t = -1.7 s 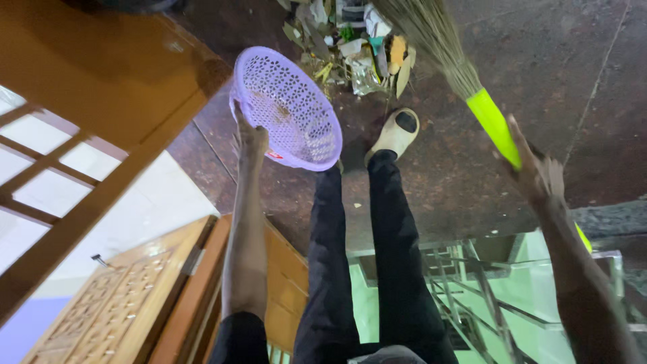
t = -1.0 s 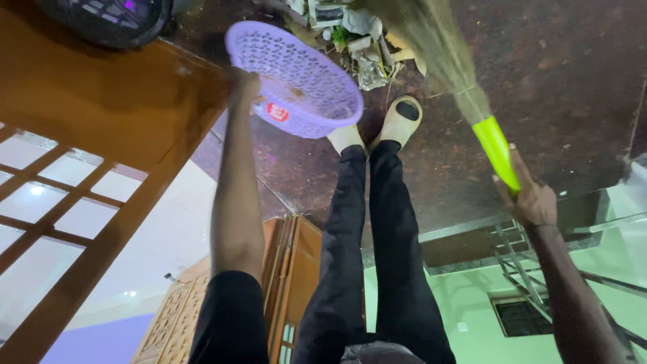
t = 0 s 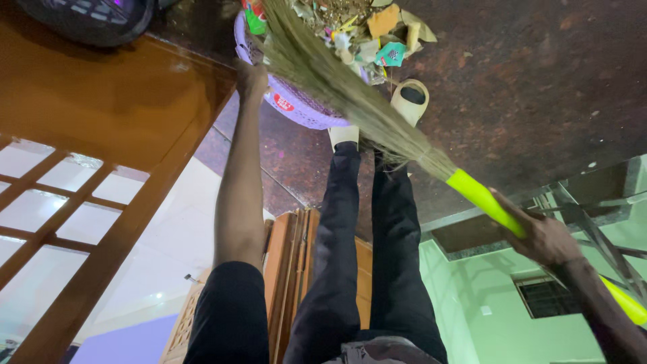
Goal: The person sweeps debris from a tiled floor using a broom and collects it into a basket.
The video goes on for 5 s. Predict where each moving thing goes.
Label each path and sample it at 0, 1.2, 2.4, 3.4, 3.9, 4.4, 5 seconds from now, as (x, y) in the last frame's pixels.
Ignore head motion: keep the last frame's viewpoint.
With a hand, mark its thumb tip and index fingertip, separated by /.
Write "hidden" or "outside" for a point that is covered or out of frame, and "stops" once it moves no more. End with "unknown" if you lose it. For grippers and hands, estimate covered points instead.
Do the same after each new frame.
purple plastic basket: (293, 86) (294, 78) (295, 96) (292, 96) (291, 104) (285, 108) (287, 101)
grass broom with neon green handle: (440, 167) (446, 94) (508, 183) (416, 207) (462, 249) (480, 84) (421, 183)
left hand: (259, 63)/(247, 67) (260, 78)/(244, 85) (278, 132)/(260, 126) (298, 124)/(276, 122) (279, 134)/(264, 123) (275, 141)/(253, 132) (289, 131)/(267, 127)
right hand: (501, 233)/(501, 191) (545, 150)/(516, 101) (518, 263)/(539, 230) (455, 273)/(460, 241) (514, 319)/(519, 291) (512, 145)/(518, 117) (466, 240)/(461, 209)

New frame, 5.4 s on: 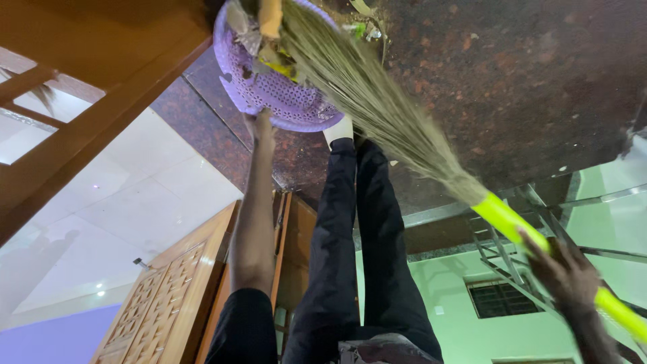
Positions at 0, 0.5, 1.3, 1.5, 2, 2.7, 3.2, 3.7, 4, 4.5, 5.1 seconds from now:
purple plastic basket: (278, 69) (298, 74) (298, 110) (298, 112) (293, 150) (290, 165) (280, 193) (296, 156) (298, 131) (321, 109) (318, 102)
grass broom with neon green handle: (465, 187) (540, 90) (511, 35) outside (421, 137) (392, 172) (399, 162) (494, 67) outside outside (469, 130)
left hand: (269, 112)/(251, 101) (277, 128)/(266, 115) (291, 159)/(277, 152) (294, 164)/(279, 158) (292, 198)/(277, 187) (280, 210)/(269, 197) (272, 233)/(265, 217) (284, 203)/(273, 188) (285, 178)/(278, 170) (314, 138)/(289, 141) (322, 124)/(296, 131)
right hand: (532, 262)/(529, 235) (591, 161)/(602, 133) (609, 103)/(596, 70) (525, 47)/(502, 12) (481, 201)/(482, 155) (458, 219)/(458, 185) (460, 207)/(460, 172) (540, 146)/(562, 99) outside (571, 56)/(555, 16) (581, 178)/(545, 137)

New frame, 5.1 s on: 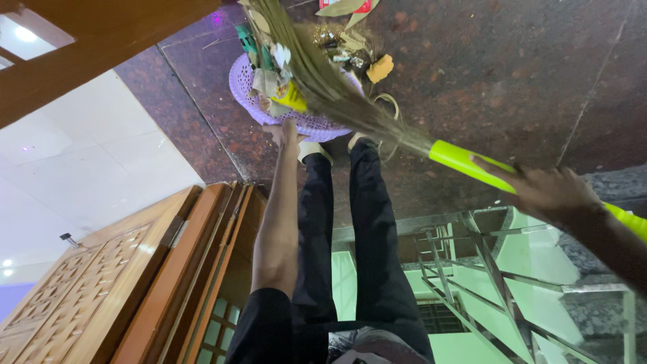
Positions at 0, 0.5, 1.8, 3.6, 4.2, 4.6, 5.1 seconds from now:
purple plastic basket: (293, 99) (293, 108) (309, 75) (490, 44) (502, 92) (527, 127) (552, 165)
grass broom with neon green handle: (420, 144) (526, 160) (585, 223) outside outside outside (490, 6)
left hand: (294, 121)/(268, 124) (281, 144)/(259, 136) (287, 133)/(270, 117) outside outside (461, 26)/(472, 5) (453, 58)/(465, 50)
right hand: (502, 201)/(480, 163) (552, 185)/(542, 145) (591, 295)/(624, 269) (452, 146)/(463, 138) (465, 177)/(476, 162) (466, 180)/(475, 175) (476, 206)/(472, 199)

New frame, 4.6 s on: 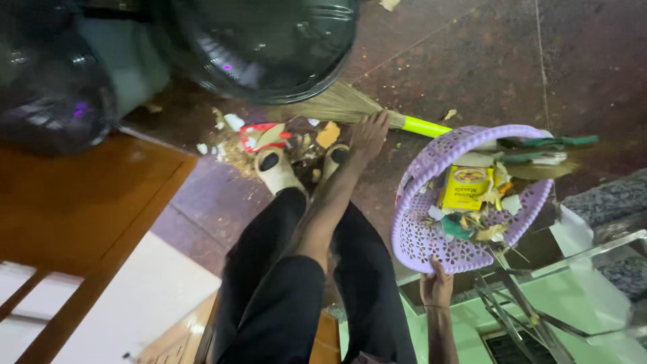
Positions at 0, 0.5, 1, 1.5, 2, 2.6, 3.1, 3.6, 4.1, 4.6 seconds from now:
purple plastic basket: (472, 199) (510, 227) (592, 270) (507, 239) (503, 235) (398, 192) (287, 28) (248, 19) (265, 100) (252, 87)
grass broom with neon green handle: (389, 118) (360, 153) (257, 217) (206, 166) (217, 188) (206, 165) (197, 164) (196, 171) (202, 165) (214, 168)
left hand: (384, 130)/(387, 113) (387, 155)/(396, 145) (303, 225)/(312, 172) (276, 165)/(234, 97) (260, 172)/(246, 144) (266, 137)/(247, 103) (272, 146)/(250, 117) (278, 147)/(252, 121) (268, 139)/(259, 127) (283, 140)/(254, 105)
right hand: (433, 259)/(440, 251) (451, 281)/(448, 272) (515, 349)/(522, 317) (480, 332)/(480, 305) (488, 339)/(491, 307) (497, 259)/(493, 247) (382, 2)/outside outside outside (364, 137)/(381, 53)

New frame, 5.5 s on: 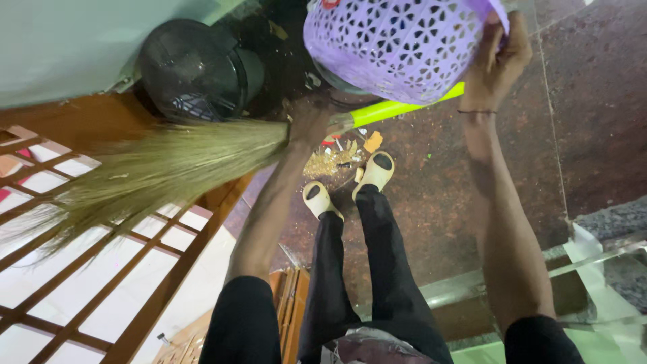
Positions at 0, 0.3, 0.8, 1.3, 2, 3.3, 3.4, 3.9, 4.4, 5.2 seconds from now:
purple plastic basket: (399, 45) (415, 46) (401, 71) (559, 140) (522, 89) (494, 101) stops
grass broom with neon green handle: (293, 133) (294, 135) (288, 149) (312, 154) (365, 173) (480, 250) (476, 233) (435, 136) (377, 130) (345, 213)
dark pedal bin with black lid: (334, 79) (334, 79) (334, 79) (334, 79) (334, 79) (357, 60) (351, 66) (327, 181) (311, 226) (273, 258)
left hand: (341, 128)/(328, 103) (345, 126)/(330, 90) (349, 135)/(336, 113) (355, 155)/(342, 136) (389, 195)/(398, 176) (333, 80)/(325, 80) (326, 92)/(319, 90) (289, 230)/(292, 229) (279, 273)/(292, 260) (252, 300)/(266, 288)
right hand: (505, 18)/(486, 28) (540, 18)/(509, 37) (525, 60)/(480, 65) outside (491, 108)/(514, 92) (486, 308)/(497, 294) (480, 278)/(494, 261) (444, 163)/(450, 133) (386, 154)/(392, 127) (351, 237)/(356, 218)

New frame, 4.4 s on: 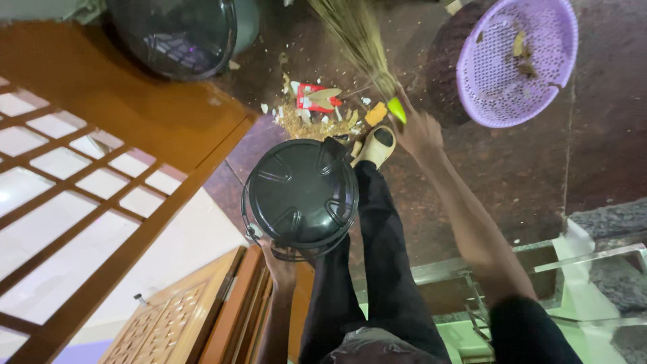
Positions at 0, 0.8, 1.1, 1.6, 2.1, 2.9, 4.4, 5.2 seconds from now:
grass broom with neon green handle: (387, 91) (340, 186) (328, 211) (369, 264) (374, 214) (364, 223) (367, 176) (435, 172)
dark pedal bin with black lid: (301, 197) (256, 229) (247, 239) (250, 251) (256, 266) (266, 269) (279, 170) (286, 151)
left hand: (262, 245)/(277, 233) (231, 271)/(247, 260) (222, 278)/(242, 265) (224, 300)/(242, 274) (235, 315)/(247, 283) (242, 316)/(251, 292) (230, 204)/(250, 194) (255, 180)/(264, 178)
right hand: (394, 122)/(405, 89) (345, 213)/(352, 192) (338, 231)/(344, 210) (383, 288)/(386, 263) (379, 236)/(387, 217) (380, 249)/(382, 229) (368, 202)/(381, 182) (434, 202)/(448, 175)

